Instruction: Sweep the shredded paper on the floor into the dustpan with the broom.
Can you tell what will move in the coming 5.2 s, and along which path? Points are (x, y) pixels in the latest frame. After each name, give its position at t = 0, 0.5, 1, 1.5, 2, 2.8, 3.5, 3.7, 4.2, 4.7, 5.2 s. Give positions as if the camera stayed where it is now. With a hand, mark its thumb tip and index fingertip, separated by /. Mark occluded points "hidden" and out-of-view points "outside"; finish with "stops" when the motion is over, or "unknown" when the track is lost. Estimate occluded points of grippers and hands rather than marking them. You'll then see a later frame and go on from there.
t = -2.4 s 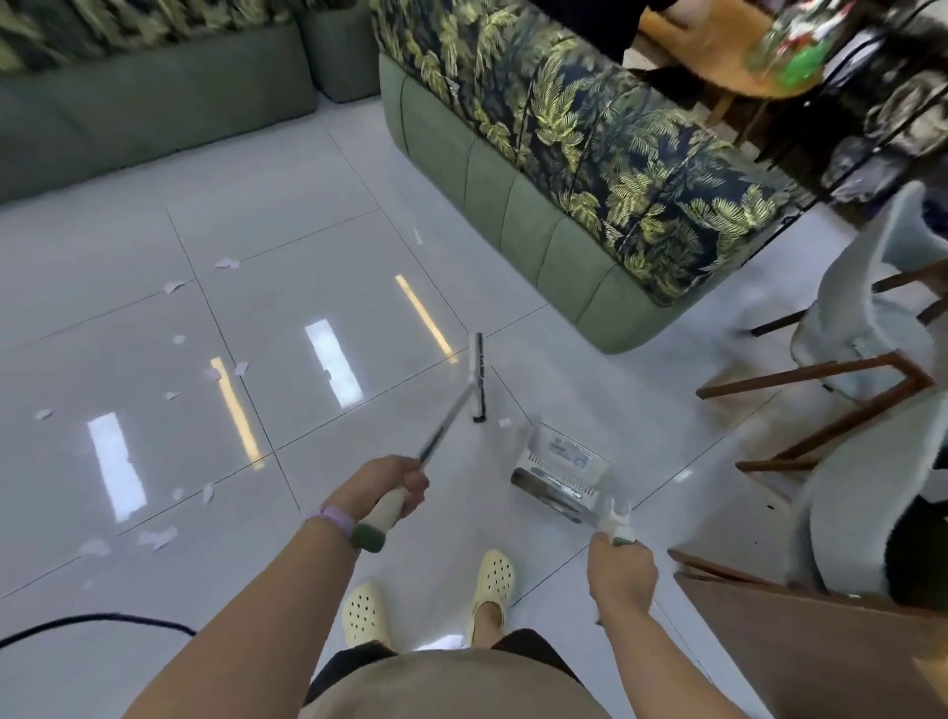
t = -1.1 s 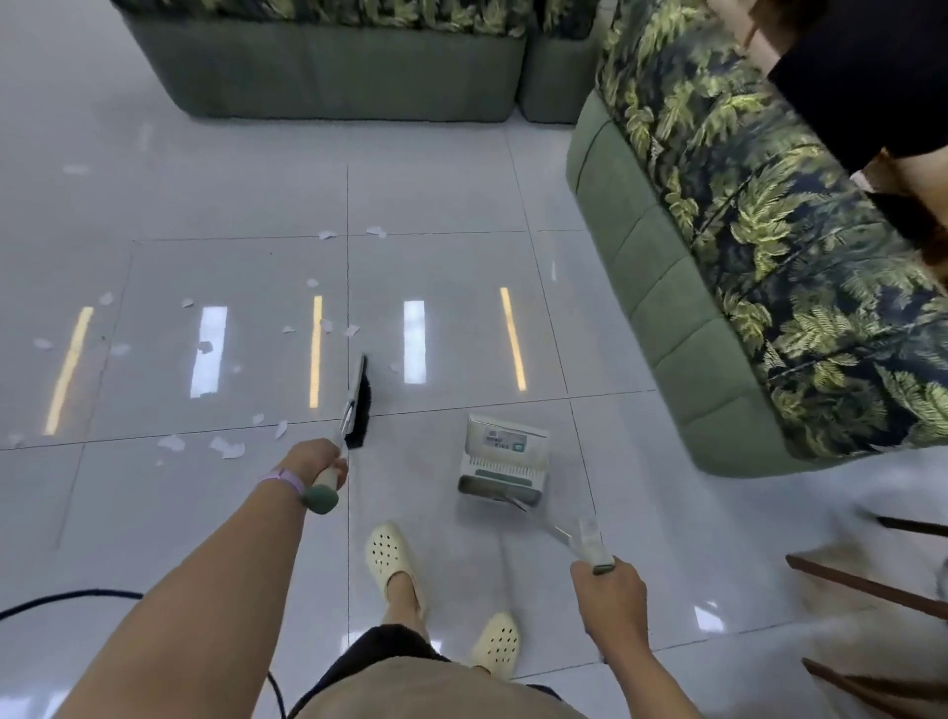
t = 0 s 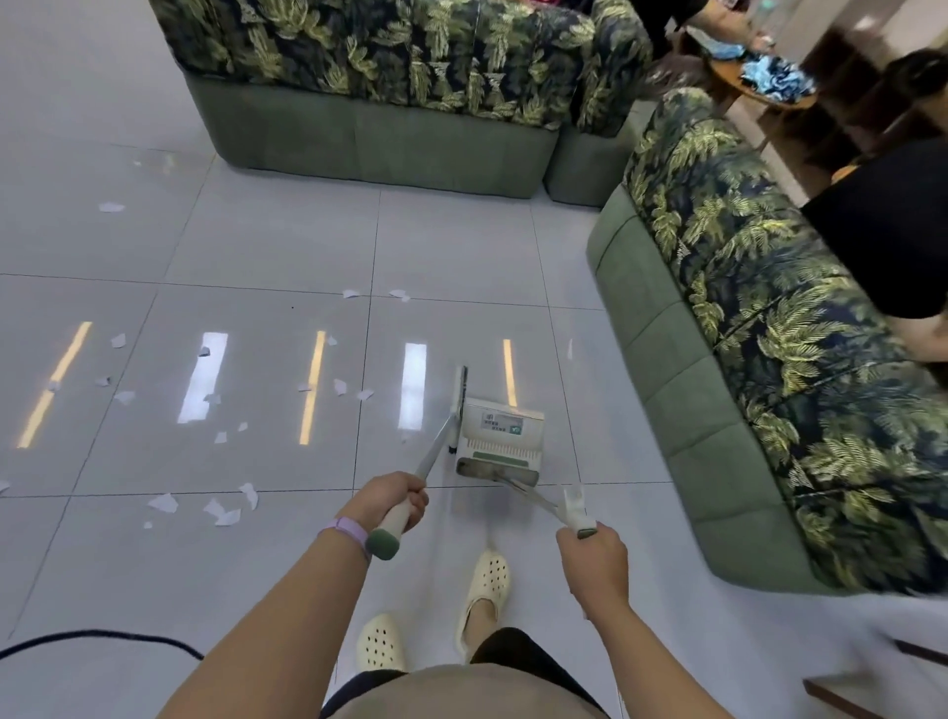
broom with green-tipped handle: (438, 442) (468, 408) (405, 370) (419, 298) (562, 245) (631, 251) (522, 227) (481, 221) (489, 179) (406, 172) (308, 159)
white long-handled dustpan: (502, 446) (566, 411) (571, 395) (547, 364) (577, 296) (650, 277) (610, 245) (594, 233) (560, 216) (486, 185) (421, 166)
left hand: (420, 492)/(422, 494) (451, 442)/(455, 441) (413, 419)/(426, 417) (425, 335)/(427, 338) (547, 273)/(543, 270) (622, 269)/(625, 267) (512, 247)/(514, 242) (492, 252)/(497, 248) (488, 207)/(488, 208) (404, 182)/(401, 185) (341, 186)/(343, 175)
right hand: (569, 540)/(573, 552) (607, 471)/(610, 479) (603, 427)/(606, 433) (606, 391)/(613, 398) (623, 344)/(623, 348) (690, 322)/(694, 323) (656, 277)/(662, 280) (651, 267)/(659, 267) (610, 242)/(614, 247) (540, 205)/(543, 211) (484, 180)/(489, 182)

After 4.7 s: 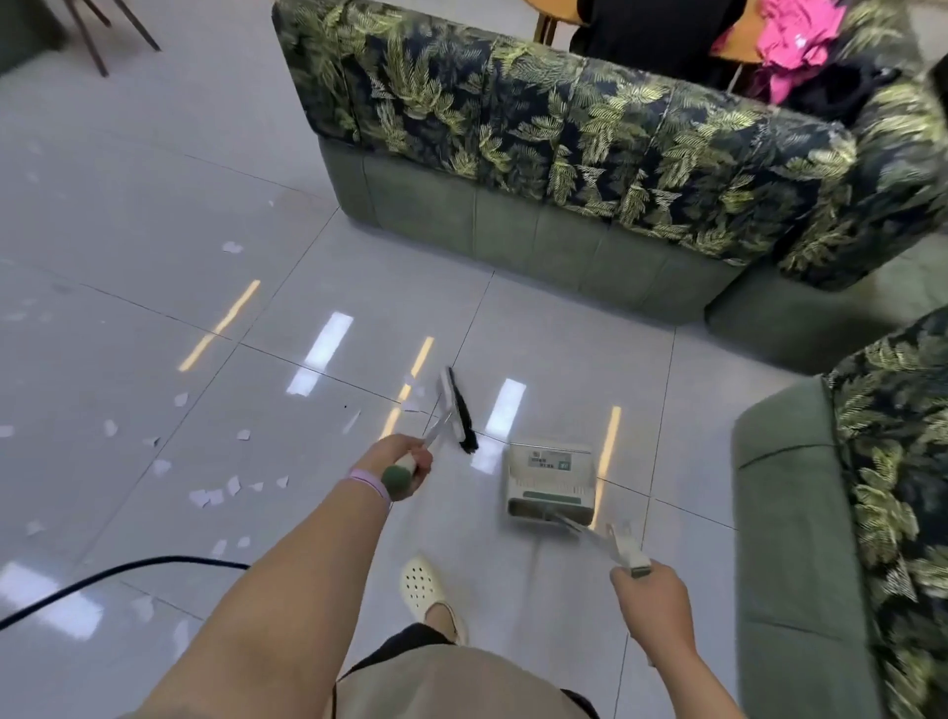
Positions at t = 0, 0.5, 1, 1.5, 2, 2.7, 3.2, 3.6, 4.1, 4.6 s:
broom with green-tipped handle: (437, 428) (305, 388) (298, 395) (370, 420) (255, 457) (9, 491) outside outside (105, 518) outside
white long-handled dustpan: (551, 488) (462, 425) (424, 374) (435, 326) (381, 359) (172, 415) (98, 435) (118, 405) (120, 373) (46, 320)
left hand: (425, 450)/(421, 449) (341, 428)/(341, 423) (288, 442)/(292, 442) (347, 459)/(350, 464) (203, 479)/(206, 481) (72, 524)/(77, 518) outside (57, 689)/(54, 681) (118, 526)/(110, 531) outside
right hand: (625, 580)/(626, 594) (544, 494)/(549, 506) (499, 410)/(507, 421) (484, 348)/(492, 357) (431, 362)/(439, 371) (299, 401)/(313, 403) (214, 395)/(224, 396) (190, 358)/(205, 357) (204, 308)/(220, 304) (153, 285)/(157, 277)

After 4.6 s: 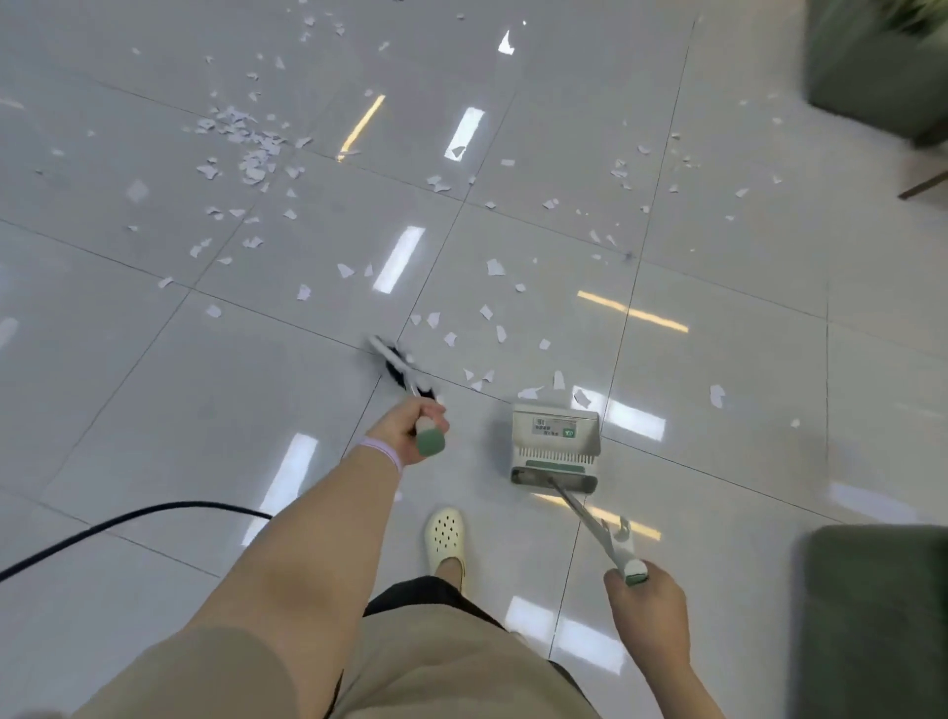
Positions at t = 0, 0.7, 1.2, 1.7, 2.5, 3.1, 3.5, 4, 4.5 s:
broom with green-tipped handle: (412, 388) (392, 366) (311, 484) (468, 487) (623, 341) (695, 420) (625, 334) (560, 188) (607, 205)
white long-handled dustpan: (555, 452) (499, 387) (469, 394) (556, 394) (769, 389) (832, 417) (766, 401) (642, 310) (669, 284)
left hand: (441, 422)/(426, 415) (403, 386)/(400, 391) (361, 511)/(363, 508) (523, 501)/(527, 498) (612, 405)/(614, 410) (661, 427)/(656, 444) (598, 323)/(589, 331) (538, 209)/(544, 202) (583, 226)/(586, 225)
right hand: (620, 579)/(632, 602) (578, 462)/(579, 475) (559, 441)/(569, 452) (651, 448)/(665, 455) (792, 426)/(788, 427) (830, 457)/(821, 461) (760, 428)/(754, 432) (665, 393)/(661, 404) (699, 354)/(692, 359)

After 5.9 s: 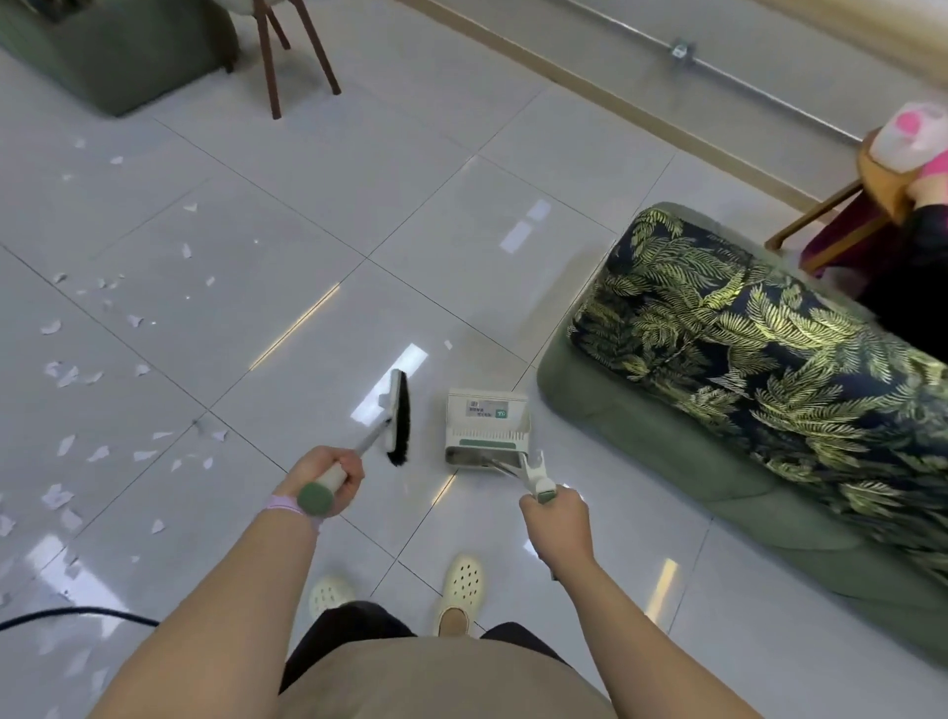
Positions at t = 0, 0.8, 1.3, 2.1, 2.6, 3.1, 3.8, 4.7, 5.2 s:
broom with green-tipped handle: (370, 439) (114, 334) (385, 248) (387, 253) (175, 287) (92, 175) (72, 154) (39, 132) outside
white long-handled dustpan: (489, 434) (361, 335) (420, 292) (498, 234) (411, 194) (229, 188) (145, 99) (114, 94) outside
left hand: (353, 466)/(354, 456) (167, 358)/(152, 347) (361, 263)/(373, 270) (354, 259)/(366, 268) (198, 311)/(195, 297) (86, 214)/(89, 212) (79, 174)/(67, 170) (30, 149)/(29, 145) outside
right hand: (535, 505)/(541, 516) (424, 393)/(424, 401) (470, 342)/(471, 348) (535, 266)/(534, 271) (441, 223)/(442, 231) (297, 196)/(301, 208) (216, 118)/(221, 125) (176, 96)/(180, 97) (50, 113)/(49, 109)

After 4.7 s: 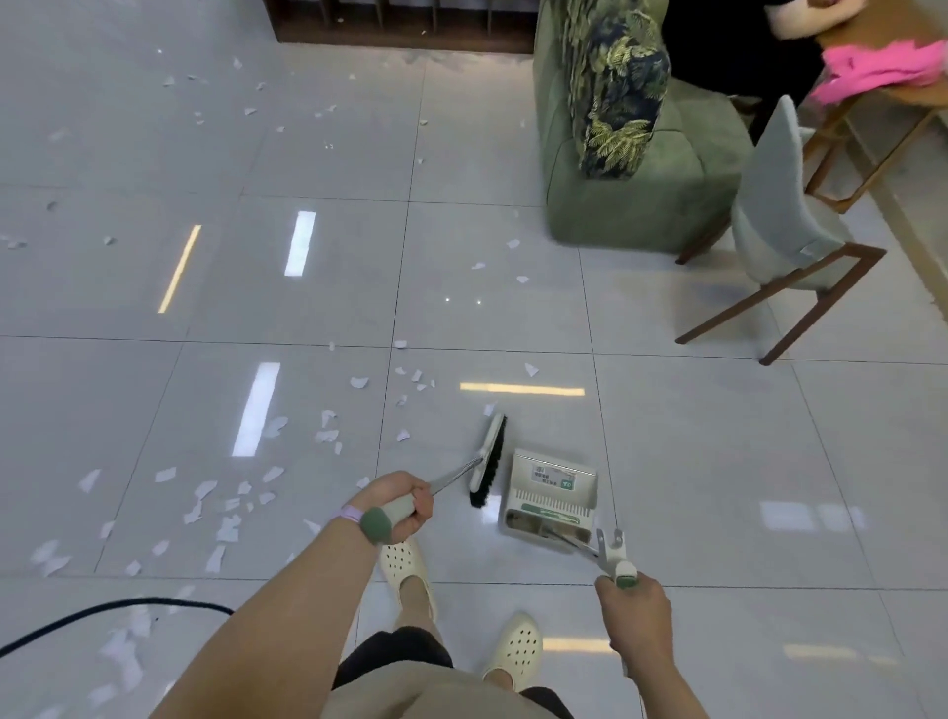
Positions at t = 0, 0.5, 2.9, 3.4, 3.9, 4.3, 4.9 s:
broom with green-tipped handle: (450, 479) (290, 405) (371, 306) (479, 278) (500, 271) (362, 247) (287, 195)
white long-handled dustpan: (551, 501) (433, 410) (553, 311) (582, 305) (557, 270) (460, 239) (414, 185)
left hand: (427, 494)/(428, 491) (257, 415)/(259, 415) (412, 347)/(419, 345) (475, 301)/(474, 300) (493, 284)/(490, 278) (347, 264)/(353, 258) (328, 222)/(325, 210)
right hand: (608, 590)/(612, 609) (477, 473)/(478, 485) (627, 375)/(632, 382) (622, 334)/(624, 342) (588, 313)/(585, 317) (497, 267)/(497, 269) (500, 209)/(505, 209)

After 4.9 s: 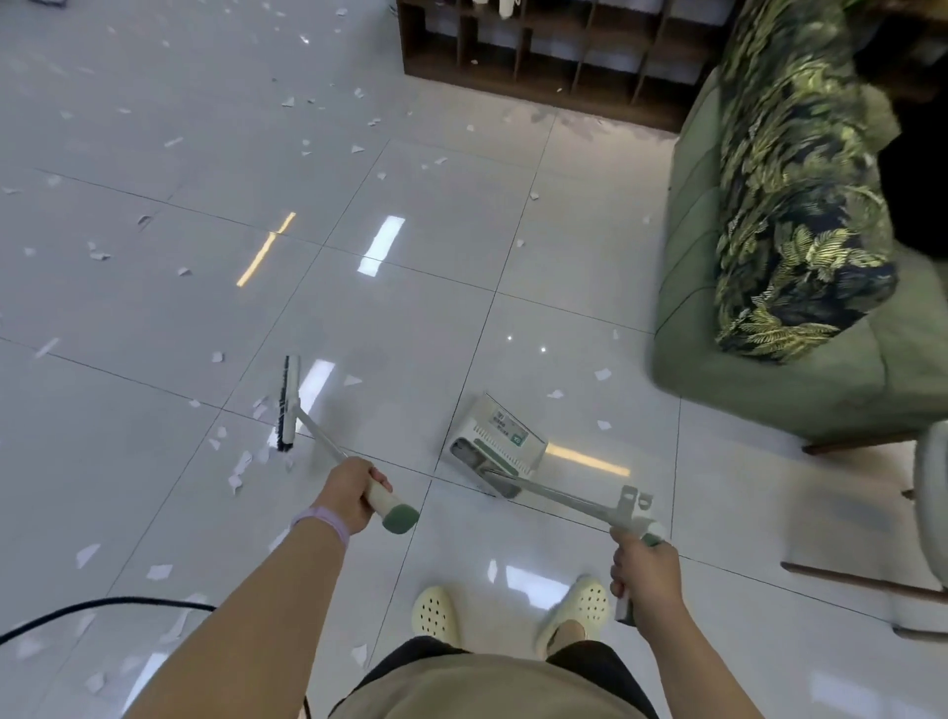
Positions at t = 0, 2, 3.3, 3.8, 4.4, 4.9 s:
broom with green-tipped handle: (324, 440) (456, 240) (659, 224) (654, 197) (641, 218) (605, 191)
white long-handled dustpan: (496, 449) (590, 270) (689, 252) (657, 238) stops
left hand: (370, 479)/(368, 470) (443, 259)/(444, 252) (646, 241)/(650, 235) (641, 218)/(642, 208) (634, 235)/(634, 228) (612, 215)/(619, 204)
right hand: (611, 538)/(620, 552) (625, 332)/(630, 331) (726, 304)/(731, 303) (683, 280)/(684, 282) (680, 292)/(683, 294) (682, 280)/(686, 282)

